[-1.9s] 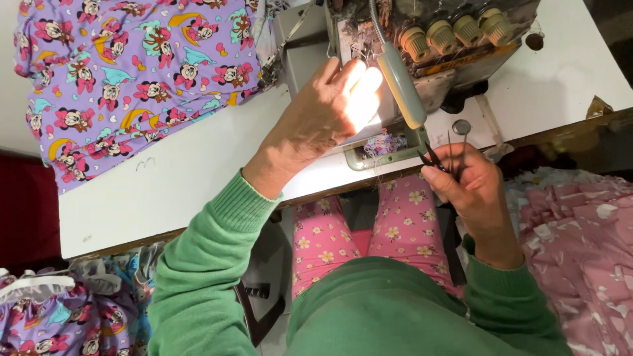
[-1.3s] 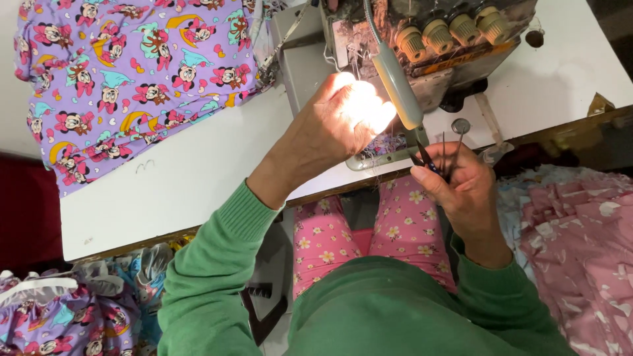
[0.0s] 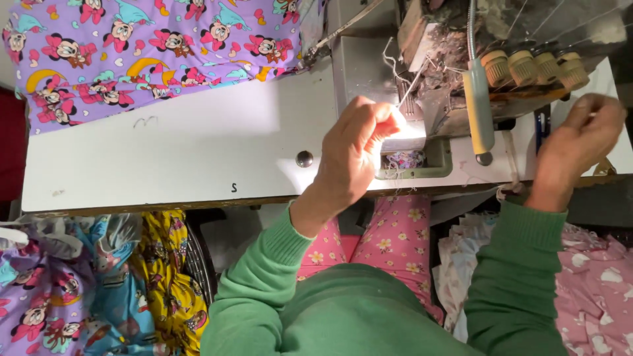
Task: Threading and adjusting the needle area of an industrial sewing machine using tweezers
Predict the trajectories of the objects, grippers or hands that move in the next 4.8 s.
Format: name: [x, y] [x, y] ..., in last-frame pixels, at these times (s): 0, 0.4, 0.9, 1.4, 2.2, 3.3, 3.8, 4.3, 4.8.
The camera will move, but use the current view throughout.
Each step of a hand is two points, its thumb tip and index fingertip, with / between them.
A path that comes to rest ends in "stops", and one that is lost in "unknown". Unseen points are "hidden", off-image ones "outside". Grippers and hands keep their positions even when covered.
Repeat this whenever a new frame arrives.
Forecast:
metal tweezers: [532, 177] [492, 189] [440, 205] [432, 171] [434, 166] [437, 135] [435, 127] [428, 118] [422, 119]
white sewing thread: [409, 89] [413, 99] [425, 109] [415, 105] [418, 119] [425, 93] [426, 91] [421, 85] [420, 85]
left hand: [385, 125]/[394, 122] [393, 140]/[397, 149] [411, 155]/[406, 142] [402, 143]/[401, 126] [384, 147]/[387, 127] [398, 106]/[406, 84] [404, 102]/[413, 85] [410, 105]/[414, 84] [412, 103]/[412, 78]
right hand: [588, 100]/[580, 106] [611, 100]/[596, 97] [436, 210]/[445, 183] [434, 182]/[448, 168] [445, 181]/[449, 174] [445, 158]/[448, 182] [439, 154]/[449, 189] [431, 142]/[448, 182] [433, 144]/[436, 180]

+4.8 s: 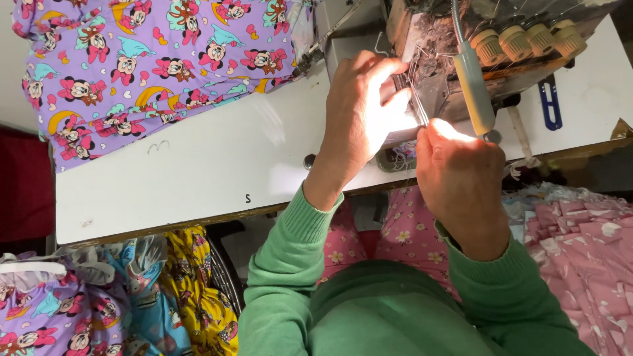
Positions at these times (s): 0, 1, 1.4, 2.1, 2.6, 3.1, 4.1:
left hand: [407, 91]/[403, 67] [402, 92]/[400, 69] [397, 91]/[400, 71] [398, 92]/[398, 73] [381, 92]/[395, 78] [399, 95]/[395, 77] [393, 90]/[403, 94]
right hand: [433, 128]/[440, 164] [432, 132]/[434, 166] [430, 132]/[427, 164] [429, 129]/[431, 163] [430, 130]/[432, 164] [430, 129]/[431, 162] [425, 137]/[439, 175]

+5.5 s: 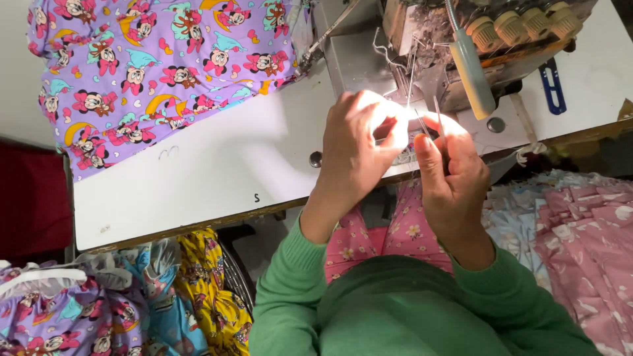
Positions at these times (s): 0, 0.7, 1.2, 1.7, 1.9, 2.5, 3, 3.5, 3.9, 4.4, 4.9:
metal tweezers: [431, 123] [431, 155] [413, 144] [421, 130] [421, 129] [421, 125] [421, 128] [414, 100] [417, 99] [416, 95] [414, 92]
white sewing thread: [410, 86] [420, 82] [429, 86] [423, 75] [423, 76] [422, 79] [422, 82] [419, 76] [418, 75] [417, 73] [414, 70]
left hand: [398, 123]/[391, 127] [415, 138]/[423, 133] [396, 102]/[405, 99] [397, 97]/[399, 89] [397, 99]/[399, 90] [391, 89]/[403, 92] [395, 98]/[403, 97] [388, 79]/[396, 63] [387, 80]/[404, 66] stops
right hand: [427, 140]/[425, 153] [424, 167]/[430, 165] [418, 156]/[428, 149] [419, 139]/[428, 136] [418, 139]/[426, 134] [425, 138]/[426, 144] [423, 135]/[425, 157] [421, 124]/[434, 155] [431, 117]/[436, 147] [436, 122]/[429, 146] [440, 130]/[431, 137]

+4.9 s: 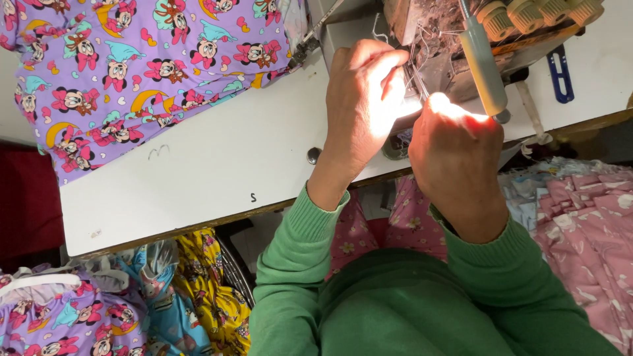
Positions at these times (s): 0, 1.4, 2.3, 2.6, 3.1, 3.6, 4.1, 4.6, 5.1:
left hand: [390, 76]/[405, 58] [392, 60]/[407, 51] [399, 60]/[408, 51] [408, 71]/[408, 53] [402, 52]/[394, 54] [403, 54]/[394, 60] [403, 50]/[394, 53] [401, 49]/[391, 54] [408, 54]/[397, 58]
right hand: [449, 129]/[439, 136] [433, 108]/[431, 134] [434, 109]/[430, 128] [428, 106]/[426, 122] [436, 115]/[429, 132] [426, 105]/[425, 126] [450, 123]/[439, 130] [432, 106]/[427, 127] [432, 108]/[431, 128]

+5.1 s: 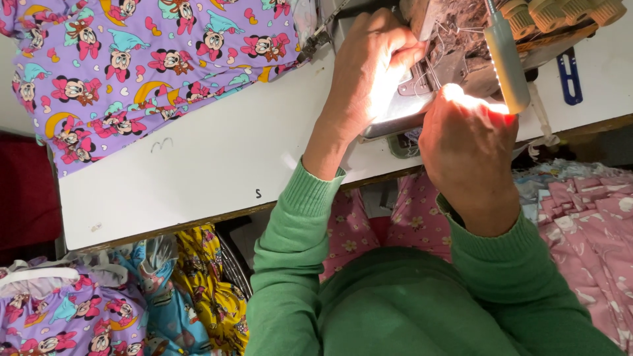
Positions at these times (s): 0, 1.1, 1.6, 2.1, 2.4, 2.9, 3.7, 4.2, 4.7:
left hand: [424, 50]/[413, 54] [423, 50]/[416, 49] [421, 48]/[409, 53] [408, 47]/[410, 52] [406, 48]/[409, 52] [418, 51]/[415, 50] [420, 50]/[415, 50] [421, 50]/[416, 50] [406, 48]/[407, 58]
right hand: [451, 106]/[447, 126] [456, 107]/[449, 131] [446, 100]/[447, 134] [444, 99]/[444, 141] [447, 101]/[446, 141] stops

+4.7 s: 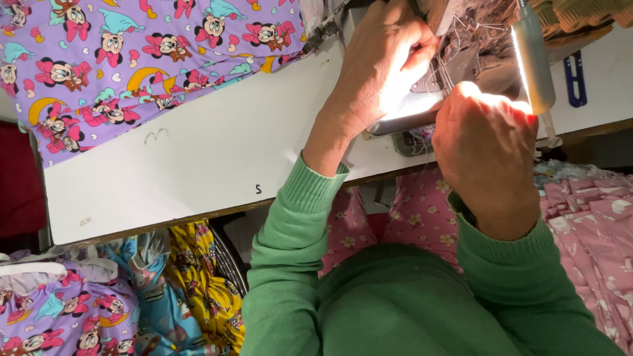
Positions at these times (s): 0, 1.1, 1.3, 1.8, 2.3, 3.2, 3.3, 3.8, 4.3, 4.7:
left hand: [423, 42]/[424, 53] [422, 42]/[426, 49] [423, 42]/[427, 48] [426, 43]/[428, 45] [439, 45]/[431, 47] [433, 41]/[428, 46] [432, 40]/[430, 45] [417, 52]/[430, 46] [433, 49]/[435, 37] [436, 41]/[433, 46]
right hand: [458, 100]/[459, 136] [455, 95]/[456, 140] [455, 97]/[458, 139] [458, 97]/[457, 137] [457, 96]/[460, 136] [464, 105]/[465, 145] [462, 107]/[470, 144] [469, 101]/[461, 134] stops

